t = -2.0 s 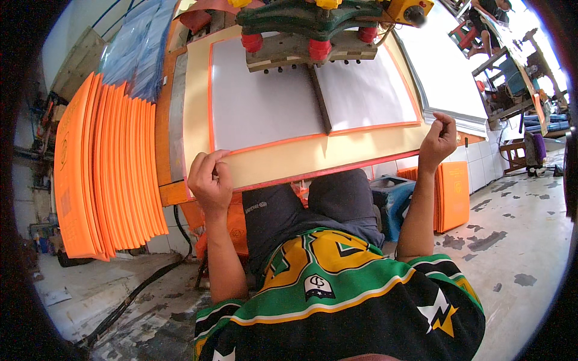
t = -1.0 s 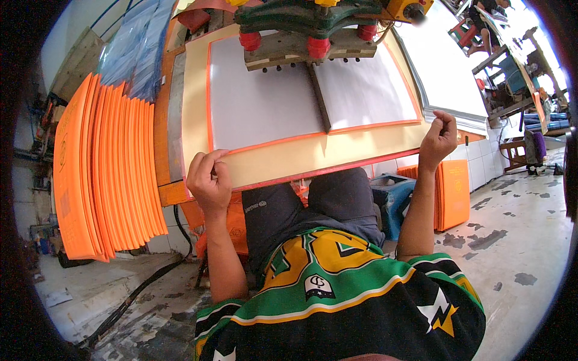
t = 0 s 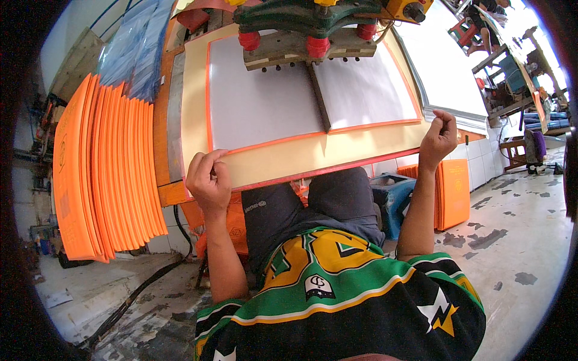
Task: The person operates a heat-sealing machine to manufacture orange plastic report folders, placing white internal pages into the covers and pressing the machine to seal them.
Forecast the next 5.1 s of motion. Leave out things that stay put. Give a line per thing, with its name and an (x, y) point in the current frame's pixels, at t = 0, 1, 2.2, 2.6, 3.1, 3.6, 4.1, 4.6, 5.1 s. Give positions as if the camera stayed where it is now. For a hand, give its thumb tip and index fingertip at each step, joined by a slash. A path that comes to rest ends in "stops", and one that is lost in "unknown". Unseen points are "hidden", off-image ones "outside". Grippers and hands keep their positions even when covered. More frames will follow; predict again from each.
left hand: (214, 161)/(223, 151) (214, 160)/(222, 151) (214, 161)/(223, 151) (216, 161)/(224, 151) (218, 161)/(225, 150) (218, 164)/(225, 151) (222, 166)/(231, 160) stops

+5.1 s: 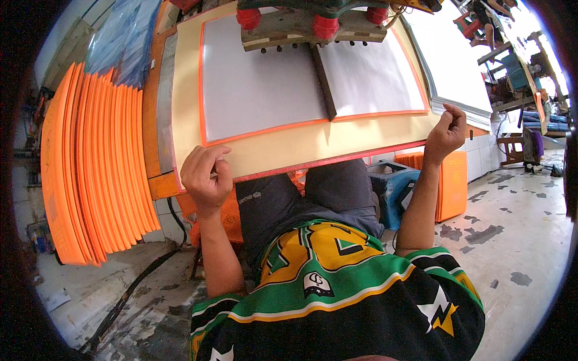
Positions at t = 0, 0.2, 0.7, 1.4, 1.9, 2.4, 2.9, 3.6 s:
left hand: (217, 155)/(226, 148) (217, 155)/(226, 149) (216, 156)/(225, 149) (218, 155)/(226, 148) (218, 160)/(225, 151) (216, 159)/(224, 151) (220, 155)/(227, 145) (318, 142)/(316, 109)
right hand: (450, 112)/(446, 104) (450, 112)/(445, 104) (450, 112)/(445, 105) (449, 112)/(444, 104) (450, 110)/(445, 103) (453, 112)/(449, 103) (448, 112)/(445, 102) (345, 123)/(345, 105)

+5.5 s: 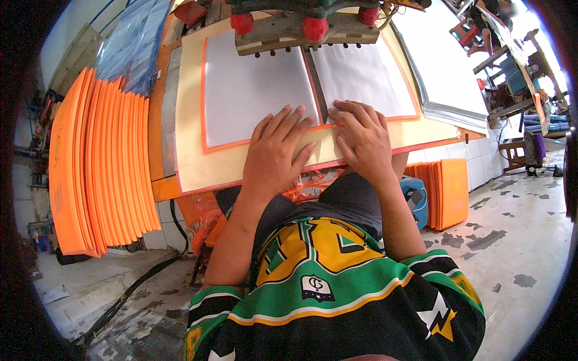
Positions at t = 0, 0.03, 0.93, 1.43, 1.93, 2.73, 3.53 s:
left hand: (310, 146)/(310, 118) (310, 146)/(310, 118) (301, 139)/(300, 121) (296, 138)/(297, 124) (290, 139)/(293, 127) stops

